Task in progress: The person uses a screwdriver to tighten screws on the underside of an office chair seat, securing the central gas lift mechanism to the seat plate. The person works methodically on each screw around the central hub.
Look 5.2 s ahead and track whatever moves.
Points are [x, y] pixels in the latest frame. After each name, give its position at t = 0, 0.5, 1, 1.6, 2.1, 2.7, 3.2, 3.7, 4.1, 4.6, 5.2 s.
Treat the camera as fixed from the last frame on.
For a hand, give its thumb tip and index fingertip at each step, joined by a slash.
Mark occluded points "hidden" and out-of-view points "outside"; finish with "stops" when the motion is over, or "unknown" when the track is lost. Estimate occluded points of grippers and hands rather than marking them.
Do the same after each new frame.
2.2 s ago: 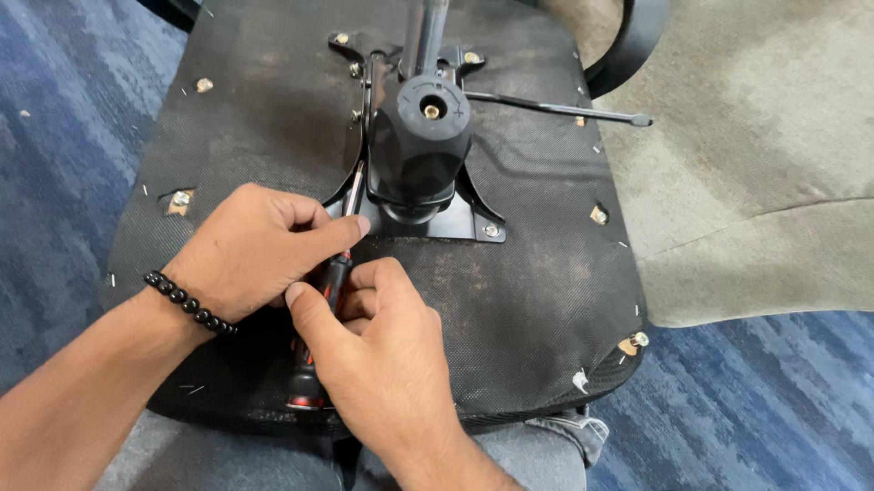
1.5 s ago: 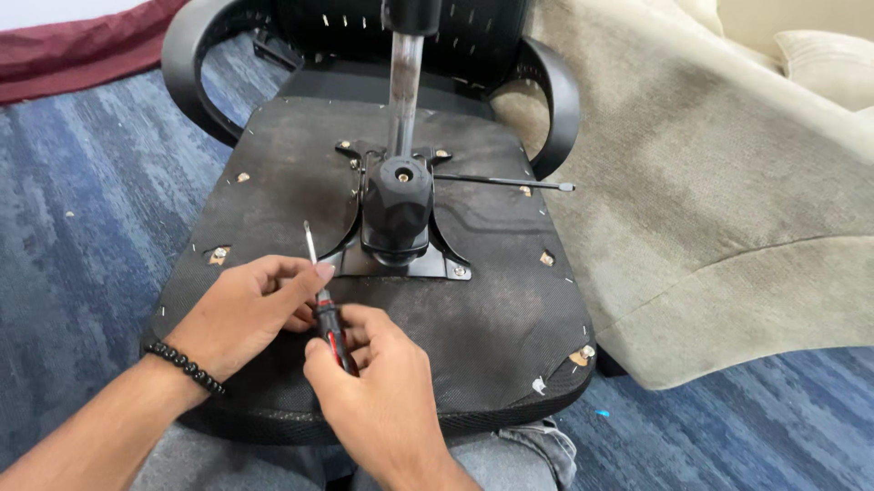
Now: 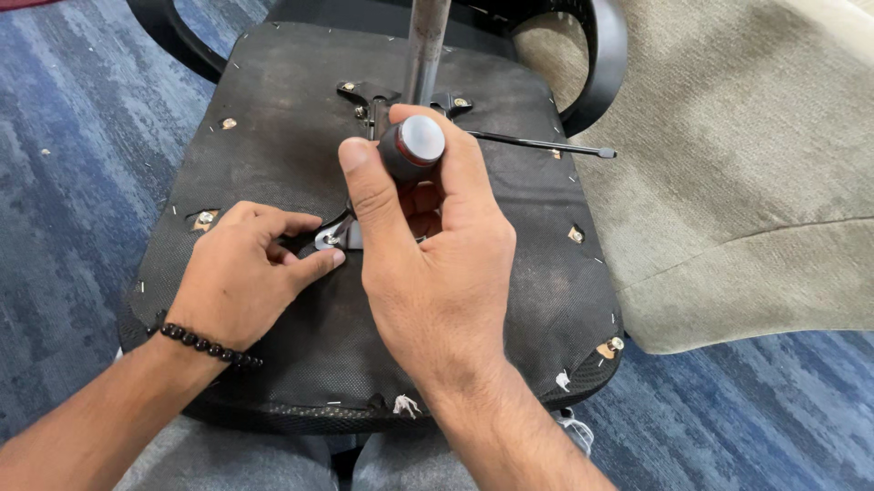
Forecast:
red and black screwdriver: [404, 157] [363, 139] hidden hidden [312, 204] [330, 123] [310, 191] [306, 171] [296, 198] [302, 178] [306, 226]
left hand: [337, 260]/[316, 224] [333, 239]/[328, 233] [328, 231]/[307, 231] [335, 247]/[321, 229] [343, 242]/[313, 256] [322, 235]/[312, 233] [336, 241]/[310, 246] [327, 242]/[315, 236] [324, 241]/[317, 245] [322, 245]/[322, 231] [310, 238]/[310, 229]
right hand: [356, 158]/[390, 120] [309, 141]/[354, 96] [318, 23]/[316, 86] [200, 145]/[300, 272] [254, 65]/[275, 216] [274, 27]/[265, 103] [285, 98]/[272, 160] [239, 124]/[259, 119] [282, 225]/[331, 189] [310, 230]/[334, 198] [313, 232]/[332, 206]

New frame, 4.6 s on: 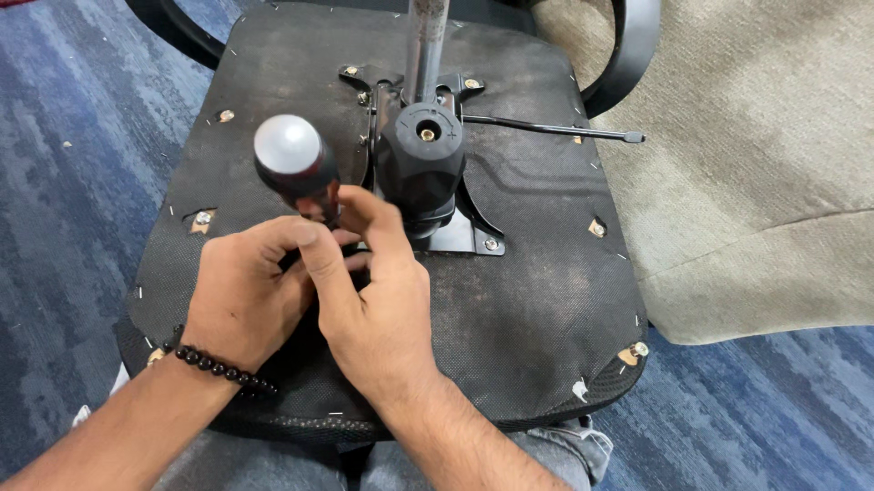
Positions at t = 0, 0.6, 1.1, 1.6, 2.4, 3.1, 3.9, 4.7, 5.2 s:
red and black screwdriver: [305, 177] [312, 228] [251, 197] [291, 249] [397, 221] [401, 176] [406, 182] [326, 124] [270, 156]
left hand: [330, 246]/[330, 231] [318, 238]/[318, 229] [316, 238]/[311, 231] [322, 243]/[320, 234] [341, 234]/[338, 227] [348, 234]/[351, 212] [352, 234]/[342, 214] [336, 227]/[343, 208] [331, 236]/[310, 237]
right hand: [313, 236]/[339, 198] [318, 235]/[338, 206] [313, 242]/[319, 216] [311, 248]/[325, 237] [341, 234]/[356, 220] [350, 224]/[357, 214] [350, 225]/[357, 221] [335, 203]/[335, 184] [311, 223]/[323, 211]

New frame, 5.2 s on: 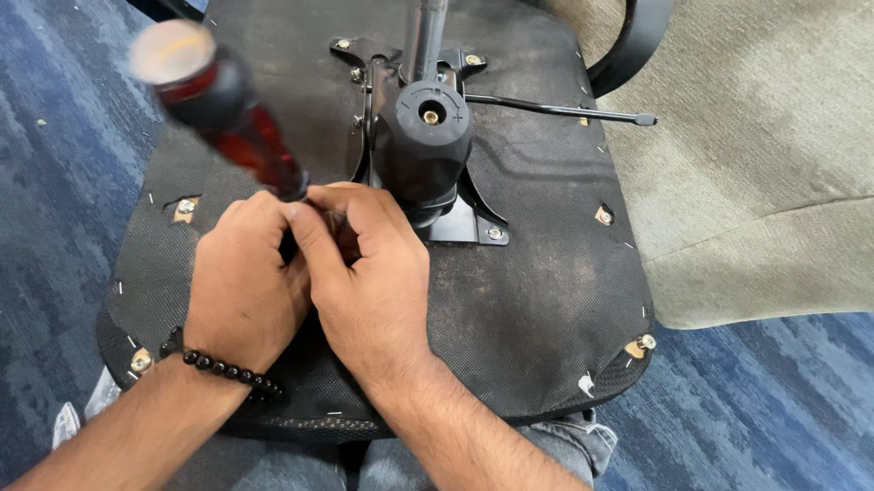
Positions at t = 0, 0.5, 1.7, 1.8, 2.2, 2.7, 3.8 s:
red and black screwdriver: [250, 138] [309, 150] [286, 154] [279, 150] [300, 128] [332, 144] [315, 136]
left hand: [320, 225]/[297, 226] [320, 242]/[322, 225] [326, 222]/[304, 212] [328, 219]/[311, 207] [332, 219]/[320, 202] [321, 216]/[319, 216] [329, 221]/[311, 204]
right hand: [297, 212]/[310, 199] [316, 218]/[307, 199] [304, 216]/[321, 211] [301, 217]/[315, 206] [318, 210]/[326, 202] [314, 208]/[339, 207] [310, 210]/[321, 191]

